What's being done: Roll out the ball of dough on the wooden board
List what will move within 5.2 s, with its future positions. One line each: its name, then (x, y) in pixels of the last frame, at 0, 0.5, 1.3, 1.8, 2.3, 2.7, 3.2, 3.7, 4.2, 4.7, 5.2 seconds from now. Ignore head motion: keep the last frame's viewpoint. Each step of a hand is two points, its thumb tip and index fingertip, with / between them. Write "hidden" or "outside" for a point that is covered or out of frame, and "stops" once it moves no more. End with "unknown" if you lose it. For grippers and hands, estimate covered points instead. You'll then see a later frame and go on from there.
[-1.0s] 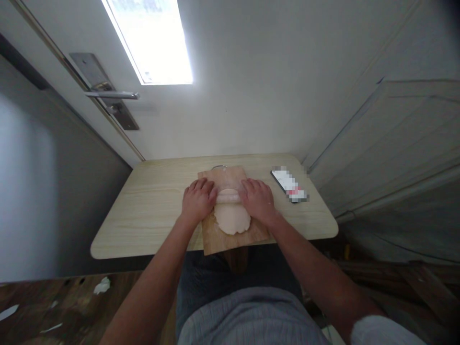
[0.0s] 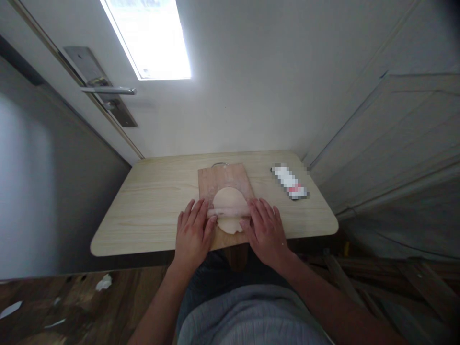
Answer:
wooden rolling pin: (230, 212) (228, 208) (226, 195) (225, 191) (223, 185) (225, 187) (227, 191) (228, 195) (229, 201) (232, 207) (236, 214)
left hand: (213, 220)/(210, 202) (213, 212)/(208, 194) (214, 188)/(211, 182) (213, 180)/(212, 177) (211, 169)/(211, 169) (214, 175)/(211, 171) (216, 184)/(213, 180) (217, 192)/(215, 186) (219, 201)/(217, 192) (221, 216)/(218, 201) (222, 235)/(220, 212)
right hand: (243, 222)/(247, 203) (240, 212)/(245, 194) (235, 185)/(239, 177) (231, 177)/(237, 171) (228, 167)/(235, 163) (230, 172)/(237, 163) (233, 179)/(240, 168) (235, 186)/(242, 177) (239, 195)/(242, 185) (246, 209)/(247, 194) (249, 228)/(252, 204)

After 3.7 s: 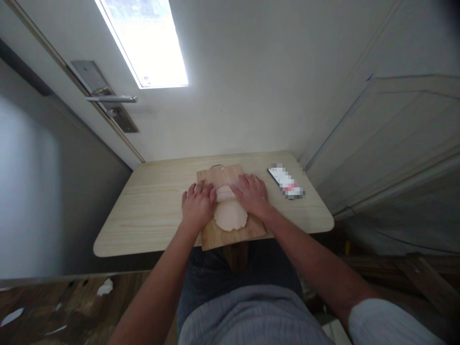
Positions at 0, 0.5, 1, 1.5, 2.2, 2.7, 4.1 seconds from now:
wooden rolling pin: (226, 196) (227, 201) (230, 207) (233, 213) (232, 212) (230, 203) (229, 202)
left hand: (215, 192)/(213, 187) (217, 201)/(215, 193) (219, 215)/(216, 201) (220, 233)/(218, 212) (218, 230)/(216, 212) (218, 206)/(214, 193) (216, 199)/(216, 190)
right hand: (233, 186)/(239, 178) (236, 194)/(239, 186) (243, 208)/(244, 193) (247, 226)/(248, 203) (245, 227)/(250, 204) (238, 204)/(245, 188) (236, 206)/(243, 190)

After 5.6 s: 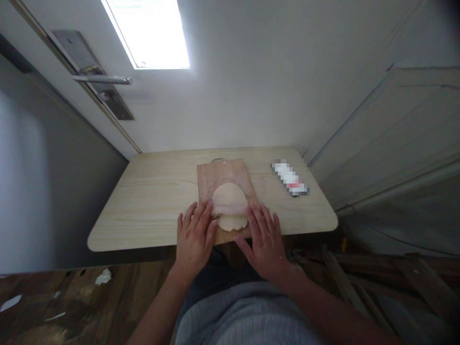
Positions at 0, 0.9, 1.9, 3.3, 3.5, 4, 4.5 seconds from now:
left hand: (213, 223)/(213, 204) (216, 208)/(214, 193) (214, 230)/(213, 211) (217, 219)/(216, 205) (215, 222)/(217, 213) (215, 195)/(212, 185) (216, 195)/(214, 186)
right hand: (237, 238)/(247, 209) (234, 221)/(244, 195) (237, 240)/(248, 209) (239, 218)/(244, 198) (245, 212)/(246, 205) (241, 190)/(241, 181) (242, 192)/(244, 180)

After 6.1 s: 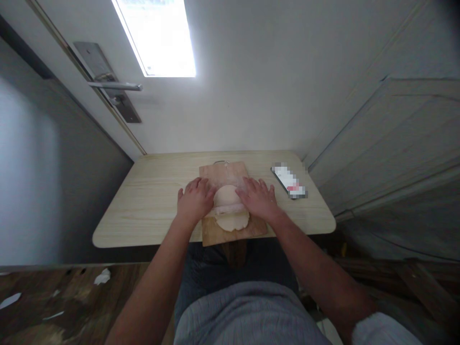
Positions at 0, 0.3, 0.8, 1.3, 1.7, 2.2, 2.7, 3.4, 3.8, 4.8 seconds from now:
wooden rolling pin: (230, 209) (231, 212) (234, 224) (233, 218) (231, 212) (235, 228) (231, 216) (231, 218) (235, 226) (236, 207)
left hand: (214, 190)/(211, 182) (218, 195)/(215, 186) (221, 213)/(217, 196) (219, 202)/(217, 189) (219, 195)/(217, 186) (222, 224)/(219, 208) (217, 203)/(214, 192) (219, 209)/(215, 196) (224, 218)/(221, 203) (228, 184)/(225, 179)
right hand: (238, 192)/(243, 179) (239, 194)/(247, 179) (246, 216)/(250, 200) (245, 204)/(248, 192) (241, 196)/(248, 183) (248, 223)/(253, 205) (237, 199)/(243, 186) (238, 203)/(246, 189) (247, 226)/(255, 207) (247, 197)/(253, 186)

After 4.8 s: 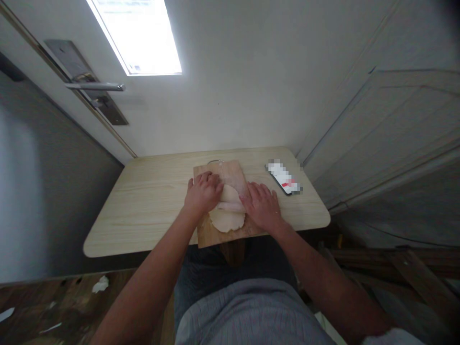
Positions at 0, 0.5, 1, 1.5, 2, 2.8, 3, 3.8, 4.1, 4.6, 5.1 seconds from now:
wooden rolling pin: (231, 207) (230, 225) (227, 212) (224, 203) (226, 207) (224, 201) (223, 197) (225, 208) (224, 207) (224, 198) (222, 190)
left hand: (221, 184)/(219, 179) (218, 216)/(214, 202) (215, 200)/(212, 190) (211, 183)/(209, 181) (213, 192)/(210, 186) (213, 185)/(212, 183) (212, 177)/(208, 178) (215, 199)/(211, 190) (218, 210)/(214, 195) (217, 195)/(214, 185) (214, 177)/(213, 174)
right hand: (242, 197)/(247, 185) (243, 226)/(247, 206) (237, 201)/(240, 189) (230, 184)/(236, 173) (234, 192)/(237, 180) (225, 184)/(230, 174) (223, 177)/(230, 170) (232, 194)/(236, 184) (231, 196)/(236, 185) (230, 195)/(235, 183) (225, 175)/(230, 168)

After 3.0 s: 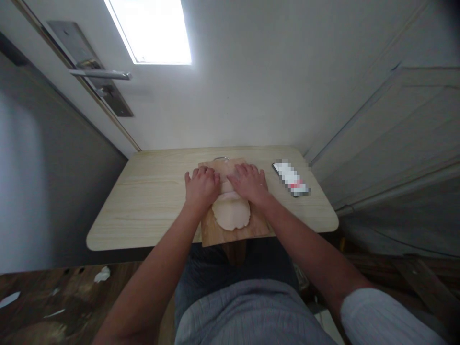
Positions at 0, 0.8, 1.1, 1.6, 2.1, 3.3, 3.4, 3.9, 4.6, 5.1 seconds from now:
wooden rolling pin: (229, 196) (231, 207) (229, 206) (230, 196) (228, 188) (231, 195) (230, 194) (229, 187) (226, 179) (228, 186)
left hand: (218, 174)/(214, 176) (222, 197)/(217, 187) (224, 209)/(220, 193) (223, 193)/(220, 182) (220, 175)/(219, 171) (223, 194)/(220, 182) (223, 193)/(220, 181) (222, 184)/(221, 175) (219, 166)/(218, 160) (223, 183)/(221, 175)
right hand: (229, 175)/(236, 167) (239, 193)/(242, 183) (238, 195)/(243, 183) (236, 194)/(241, 181) (231, 173)/(236, 166) (236, 193)/(241, 181) (236, 195)/(240, 181) (234, 185)/(239, 174) (230, 167)/(233, 158) (234, 185)/(239, 174)

